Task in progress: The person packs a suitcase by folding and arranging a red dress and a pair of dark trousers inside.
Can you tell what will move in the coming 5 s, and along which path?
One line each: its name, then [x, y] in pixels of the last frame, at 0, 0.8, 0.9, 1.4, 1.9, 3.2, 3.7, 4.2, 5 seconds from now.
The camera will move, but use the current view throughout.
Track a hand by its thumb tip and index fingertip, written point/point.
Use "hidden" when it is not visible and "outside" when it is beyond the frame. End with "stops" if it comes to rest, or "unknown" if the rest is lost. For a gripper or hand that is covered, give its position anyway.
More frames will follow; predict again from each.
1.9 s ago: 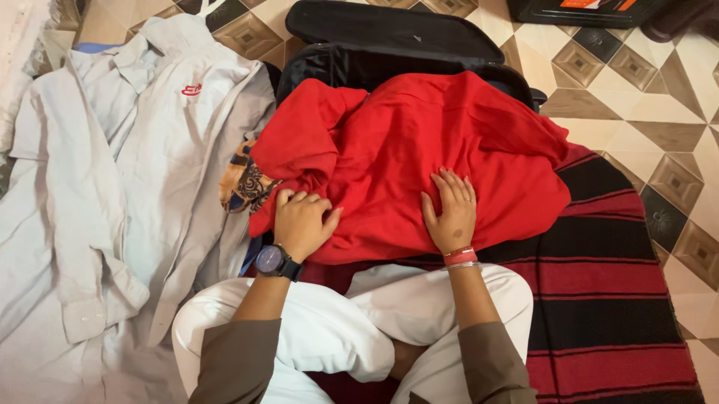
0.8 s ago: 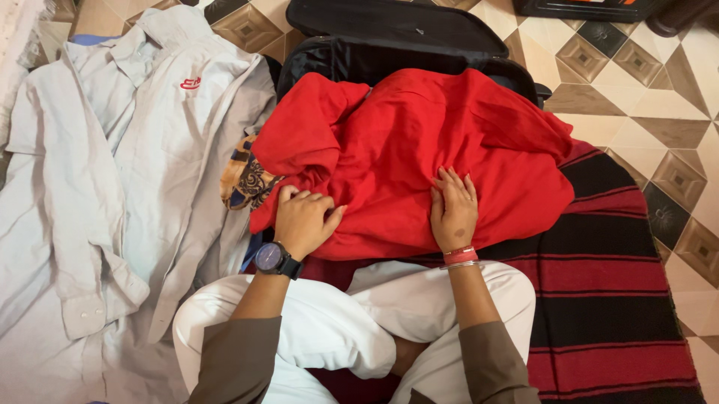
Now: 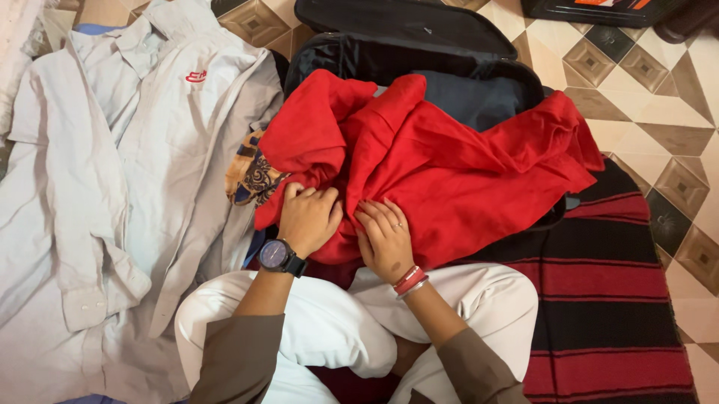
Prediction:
red dress with patterned trim: [410, 171] [410, 169] [399, 167] [401, 170] [400, 172] [397, 170] [392, 171] [396, 166] [408, 163]
left hand: [340, 202]/[330, 203] [330, 185]/[323, 186] [299, 171]/[293, 170] [359, 213]/[356, 185] [360, 218]/[358, 205] [333, 200]/[329, 188] [334, 196]/[333, 186] [351, 205]/[339, 170] [356, 208]/[347, 169]
right hand: [360, 227]/[357, 211] [416, 215]/[432, 184] [437, 206]/[456, 178] [439, 204]/[453, 183] [451, 200]/[454, 185] [459, 198]/[462, 189] [502, 140]/[507, 136] [499, 135]/[528, 108] [576, 131]/[580, 142]

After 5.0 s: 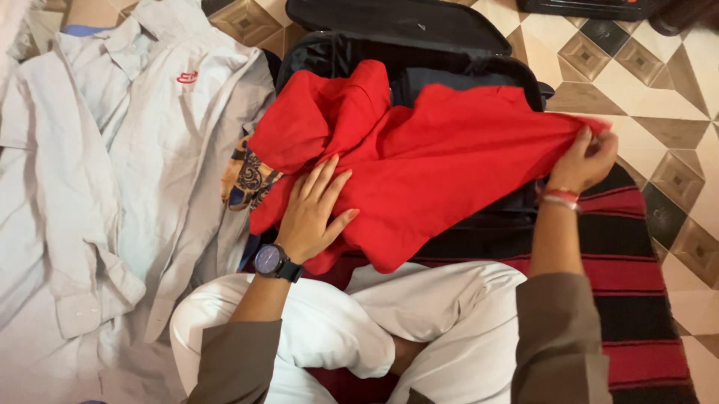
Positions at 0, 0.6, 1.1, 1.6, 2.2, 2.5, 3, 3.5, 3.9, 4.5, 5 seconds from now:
red dress with patterned trim: [410, 163] [403, 164] [405, 164] [422, 170] [424, 170] [414, 158] [414, 159] [422, 163] [413, 167] [417, 169] [415, 69]
left hand: [356, 211]/[347, 171] [354, 213]/[346, 178] [347, 207]/[348, 184] [338, 192]/[334, 174] [339, 206]/[334, 199] [232, 160]/[228, 158] [353, 220]/[364, 206] [365, 221]/[373, 214] [394, 244]/[397, 229] [310, 224]/[302, 217] [288, 73]/[280, 73]
right hand: [582, 129]/[586, 140] [503, 184]/[548, 173] [497, 188]/[541, 166] [566, 195]/[582, 190] [554, 199]/[595, 187] [522, 192]/[557, 175] [556, 173]/[590, 155] [629, 155]/[693, 138] [617, 186]/[660, 175] [570, 210]/[614, 193] outside

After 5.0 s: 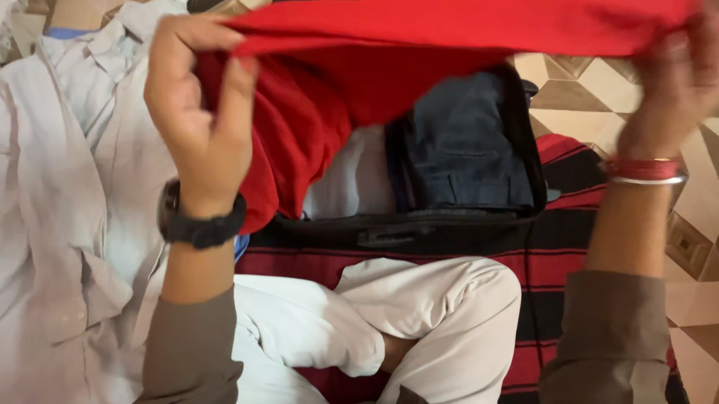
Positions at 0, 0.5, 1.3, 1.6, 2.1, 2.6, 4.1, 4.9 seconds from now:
red dress with patterned trim: [376, 62] [386, 135] [385, 128] [385, 134] [387, 134] [391, 137] [388, 133] [454, 84]
left hand: [247, 71]/[239, 71] [352, 211]/[350, 209] [366, 223]/[364, 216] [372, 232]/[374, 222] [373, 232]/[388, 215] [236, 180]/[228, 184] [199, 176]/[204, 155] [232, 169]/[244, 149]
right hand: [674, 50]/[695, 26] [517, 193]/[530, 183] [393, 224]/[378, 228] [385, 208]/[386, 230] [524, 182]/[511, 167] [501, 180]/[514, 162] [515, 176]/[505, 160] [673, 63]/[652, 32]

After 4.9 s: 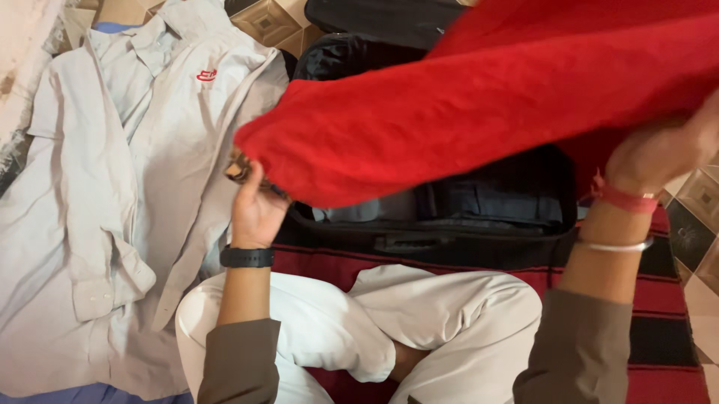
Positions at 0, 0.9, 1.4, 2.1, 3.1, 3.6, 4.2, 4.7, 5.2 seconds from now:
red dress with patterned trim: [483, 101] [425, 135] [421, 136] [417, 136] [417, 137] [415, 134] [414, 142] stops
left hand: [254, 166]/[267, 147] [294, 175]/[285, 147] [291, 171]/[288, 151] [268, 165]/[265, 151] [300, 178]/[280, 149] [279, 176]/[255, 146] [223, 177]/[195, 146] [225, 180]/[174, 160] [236, 178]/[188, 155]
right hand: [711, 97]/[690, 65] [528, 185]/[527, 175] [547, 191]/[536, 174] [531, 187]/[523, 213] [499, 206]/[535, 207] [474, 208]/[497, 183] [498, 207]/[505, 198] [448, 221]/[481, 186] [475, 209]/[474, 200]

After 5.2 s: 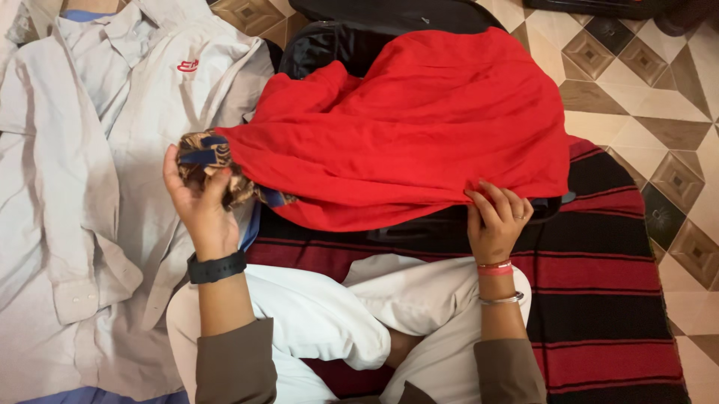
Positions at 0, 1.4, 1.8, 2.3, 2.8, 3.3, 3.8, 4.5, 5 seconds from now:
red dress with patterned trim: [409, 137] [410, 147] [406, 146] [407, 142] [406, 137] [400, 134] [400, 135] [403, 134] [399, 148]
left hand: [227, 170]/[175, 146] [231, 179]/[215, 154] [363, 269]/[368, 264] [358, 228]/[355, 234] [335, 198]/[345, 221] [267, 185]/[287, 167] [248, 179]/[256, 163] [266, 187]/[268, 173] [340, 199]/[353, 197]
right hand: [470, 201]/[470, 192] [484, 205]/[482, 199] [483, 216]/[492, 215] [480, 213]/[485, 210] [435, 231]/[463, 198] [487, 201]/[504, 181] [535, 203]/[535, 190] [610, 164]/[608, 145] [537, 205]/[542, 189]

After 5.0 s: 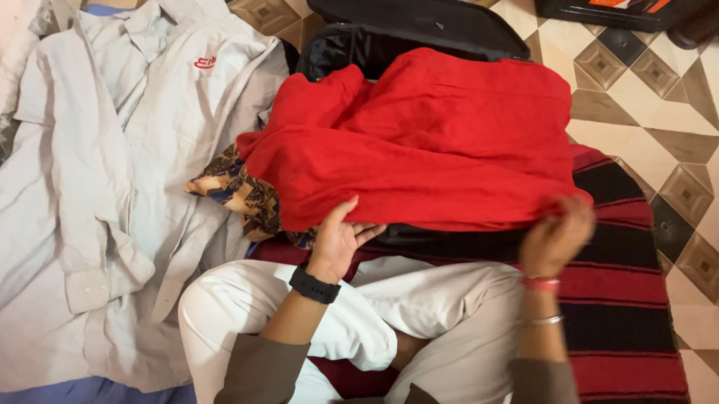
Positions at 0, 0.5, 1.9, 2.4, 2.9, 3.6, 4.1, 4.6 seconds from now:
red dress with patterned trim: [413, 150] [412, 148] [422, 127] [416, 143] [418, 130] [433, 147] [448, 163] [434, 161]
left hand: [353, 199]/[365, 198] [335, 202]/[344, 185] [239, 126]/[248, 100] [266, 161]/[268, 143] [285, 167]/[287, 151] [311, 172]/[313, 162] [269, 172]/[270, 157] [228, 164]/[226, 151]
right hand: [551, 214]/[557, 198] [463, 213]/[457, 185] [535, 215]/[557, 219] [578, 231]/[538, 209] [593, 159]/[571, 140] [563, 211]/[572, 208] [605, 234]/[609, 231] [493, 216]/[518, 193]

